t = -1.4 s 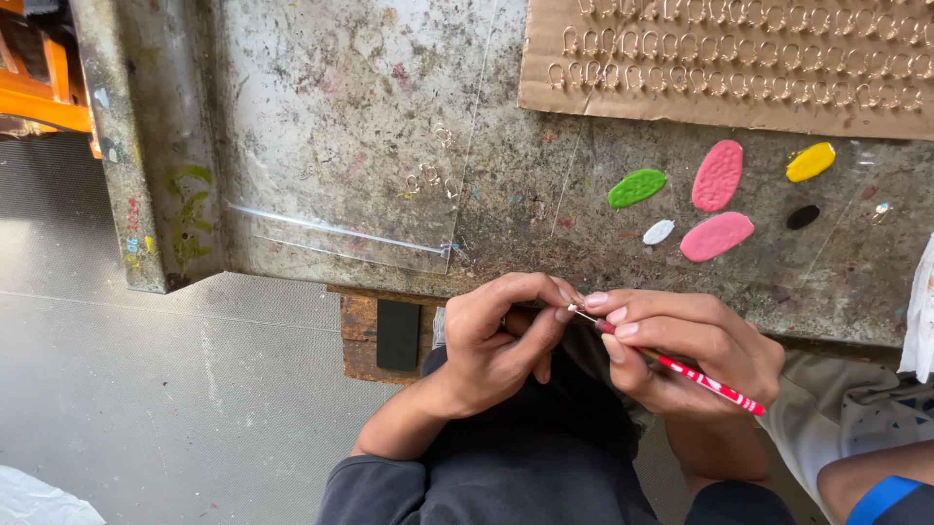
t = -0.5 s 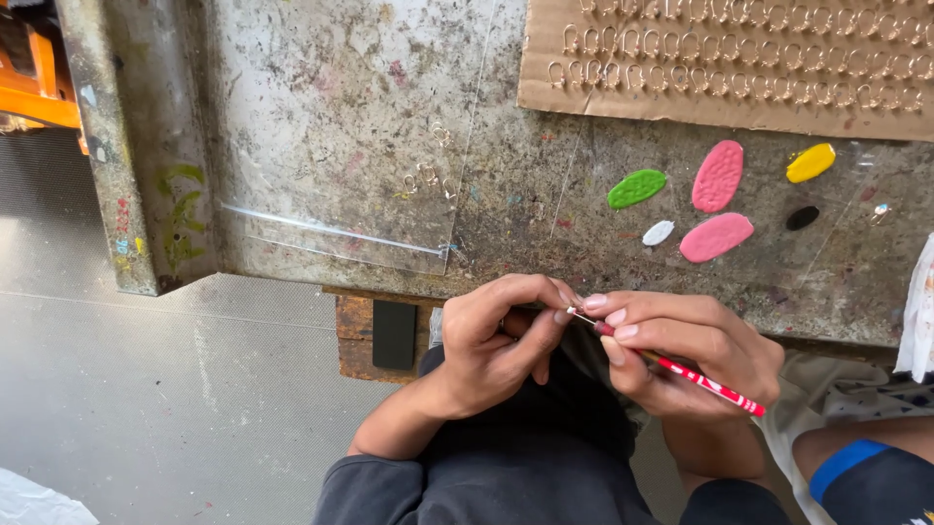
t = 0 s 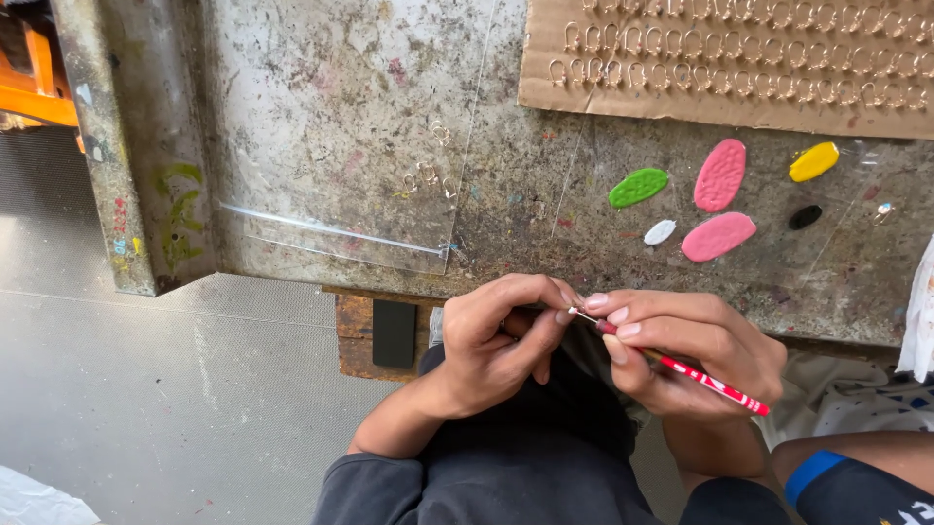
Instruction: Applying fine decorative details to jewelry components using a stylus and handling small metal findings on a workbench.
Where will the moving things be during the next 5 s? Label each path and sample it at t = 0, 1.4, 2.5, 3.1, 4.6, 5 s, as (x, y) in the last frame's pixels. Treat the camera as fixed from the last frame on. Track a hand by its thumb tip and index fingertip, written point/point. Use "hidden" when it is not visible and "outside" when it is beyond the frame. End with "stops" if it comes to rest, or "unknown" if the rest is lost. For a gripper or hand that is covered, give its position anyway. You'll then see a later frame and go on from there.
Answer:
red stylus with metal tip: (677, 366) (686, 372) (644, 380) outside (865, 270) outside
small gold earring finding: (572, 311) (573, 321) (583, 362) (554, 331) (549, 320) (555, 323)
left hand: (559, 310)/(564, 304) (562, 316)/(559, 321) (573, 355)/(568, 330) (540, 317)/(544, 326) (538, 308)/(541, 309) (542, 311)/(541, 323)
right hand: (613, 325)/(623, 335) (638, 332)/(625, 323) (613, 328)/(582, 356) outside (805, 239)/(803, 239) (916, 224)/(912, 230)

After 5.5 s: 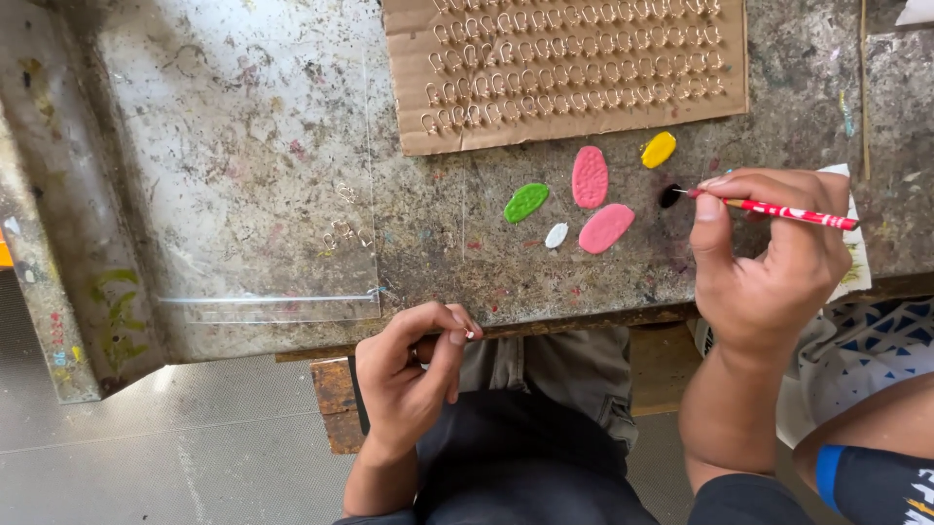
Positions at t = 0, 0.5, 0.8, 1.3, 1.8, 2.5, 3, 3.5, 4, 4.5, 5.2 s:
red stylus with metal tip: (769, 209) (777, 214) (713, 296) (549, 354) (539, 358) (539, 359) (540, 359) (542, 364) stops
right hand: (714, 190)/(716, 192) (715, 192)/(723, 196) (657, 295)/(656, 269) (485, 342)/(497, 340) (481, 342)/(493, 343) (482, 342)/(494, 343) (482, 342)/(494, 344) (490, 349)/(496, 348) (486, 349)/(495, 351) (492, 356)/(498, 349) (492, 355)/(501, 350)

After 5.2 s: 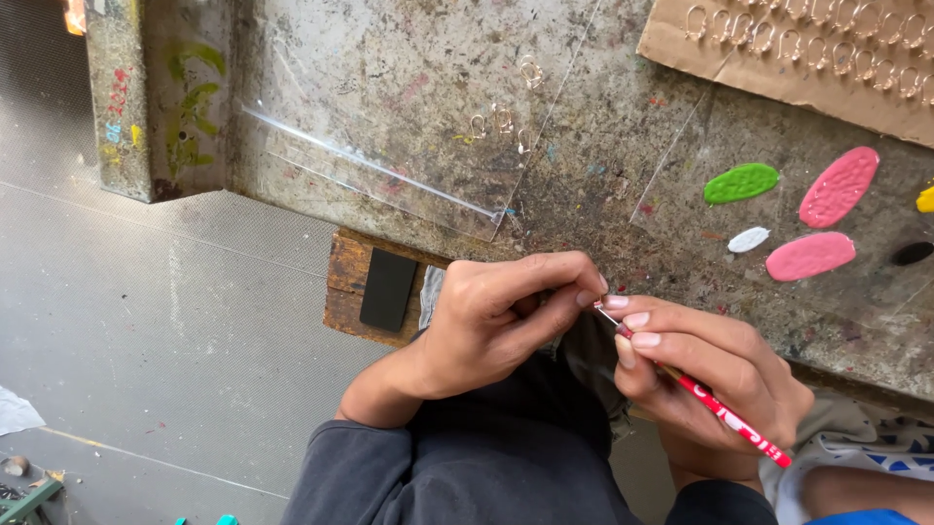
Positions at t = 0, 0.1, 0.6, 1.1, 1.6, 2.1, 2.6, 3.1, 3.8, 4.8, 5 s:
red stylus with metal tip: (690, 385) (691, 385) (692, 386) (693, 383) (693, 382) (695, 383) (691, 384) (690, 384) (693, 384) (763, 422) (896, 461)
right hand: (625, 341)/(644, 344) (625, 338)/(645, 344) (626, 340)/(644, 347) (627, 340)/(649, 344) (625, 339)/(648, 342) (629, 339)/(650, 345) (626, 342)/(645, 346) (624, 341)/(647, 345) (628, 341)/(649, 343) (719, 369)/(735, 381) (882, 405)/(921, 435)

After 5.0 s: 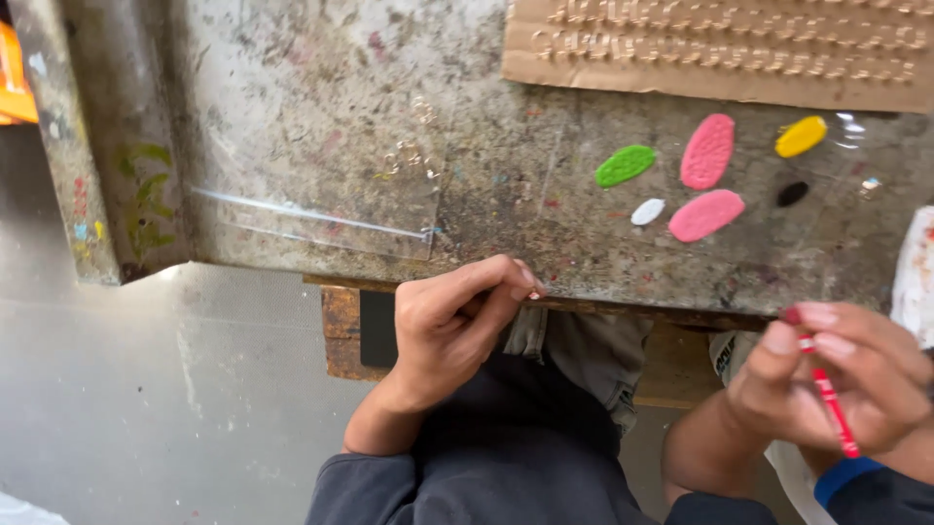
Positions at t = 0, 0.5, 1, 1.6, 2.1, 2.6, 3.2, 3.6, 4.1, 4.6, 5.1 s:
red stylus with metal tip: (820, 379) (933, 362) outside outside outside outside (910, 268) (633, 338) (620, 333) stops
small gold earring finding: (534, 296) (536, 294) (546, 299) (546, 289) (543, 282) (543, 282) (540, 276) stops
paint-stained white tissue: (918, 270) outside outside (929, 259) (929, 259) (929, 259) (929, 259) (929, 259) hidden hidden hidden
left hand: (521, 281)/(524, 289) (521, 278)/(522, 288) (536, 292)/(530, 293) (535, 275)/(537, 290) (529, 270)/(531, 276) (530, 268)/(532, 278) (522, 271)/(520, 266) stops
right hand: (795, 331)/(840, 351) outside/(931, 335) outside (896, 159)/(912, 162) (903, 129)/(911, 140) (911, 131)/(915, 142) (829, 229)/(850, 231) (572, 304)/(585, 311) (562, 306)/(575, 306) stops

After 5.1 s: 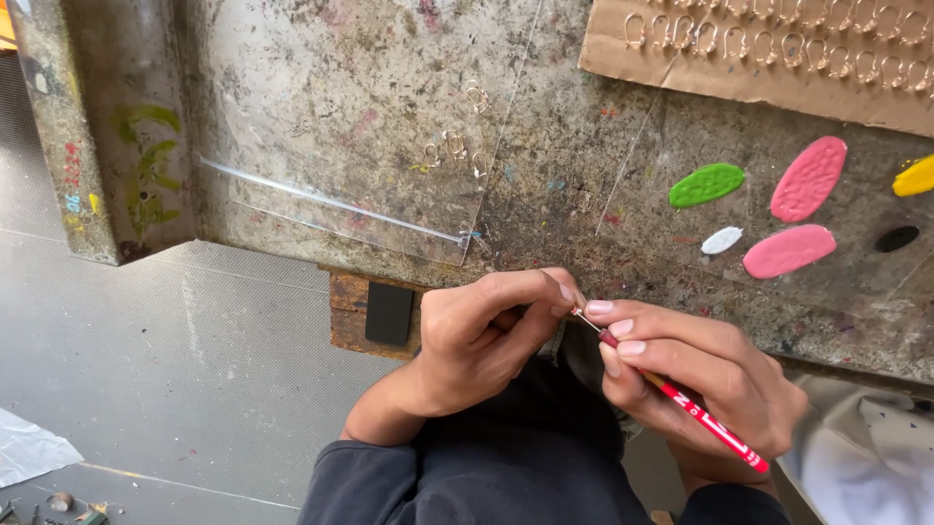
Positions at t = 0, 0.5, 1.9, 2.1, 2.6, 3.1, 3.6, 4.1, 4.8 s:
red stylus with metal tip: (671, 391) (669, 392) (668, 392) (668, 393) (668, 394) (666, 394) (668, 393) (680, 403) (885, 411)
small gold earring finding: (576, 311) (576, 312) (577, 313) (576, 313) (577, 313) (577, 314) (578, 314) (574, 315) (569, 328)
left hand: (558, 306)/(559, 296) (556, 307)/(557, 297) (556, 309)/(558, 296) (557, 309)/(559, 297) (559, 310)/(559, 299) (556, 309)/(561, 296) (558, 309)/(560, 297) (552, 309)/(561, 303) (546, 315)/(556, 315)
right hand: (605, 352)/(625, 352) (602, 354)/(628, 354) (602, 354)/(628, 354) (604, 357)/(628, 353) (605, 354)/(630, 357) (602, 356)/(626, 358) (603, 357)/(628, 356) (616, 369)/(639, 362) (828, 342)/(860, 356)

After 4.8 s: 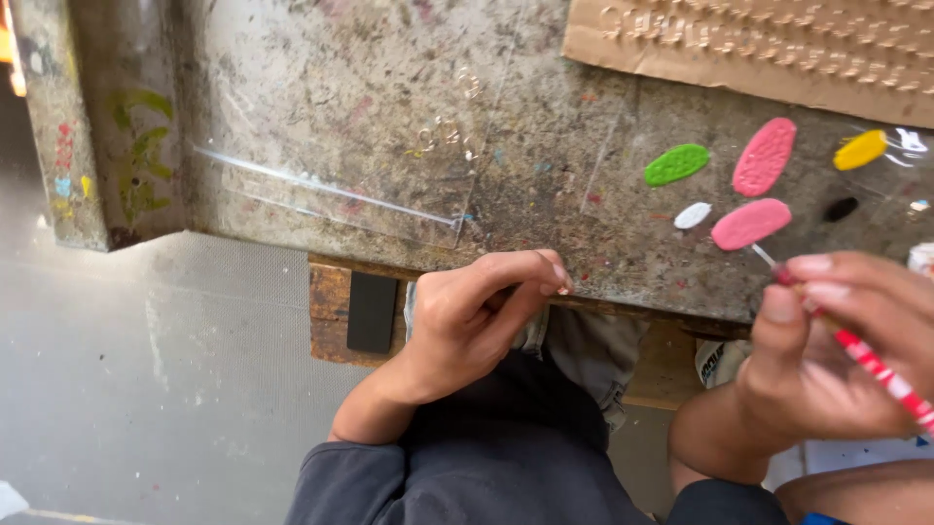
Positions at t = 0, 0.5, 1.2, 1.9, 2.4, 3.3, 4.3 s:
red stylus with metal tip: (849, 343) outside outside (677, 327) stops
right hand: (797, 284)/(825, 298) outside (922, 161)/(933, 176) (592, 291)/(615, 304) (587, 284)/(608, 297) (592, 282)/(608, 294) (595, 296)/(619, 300)

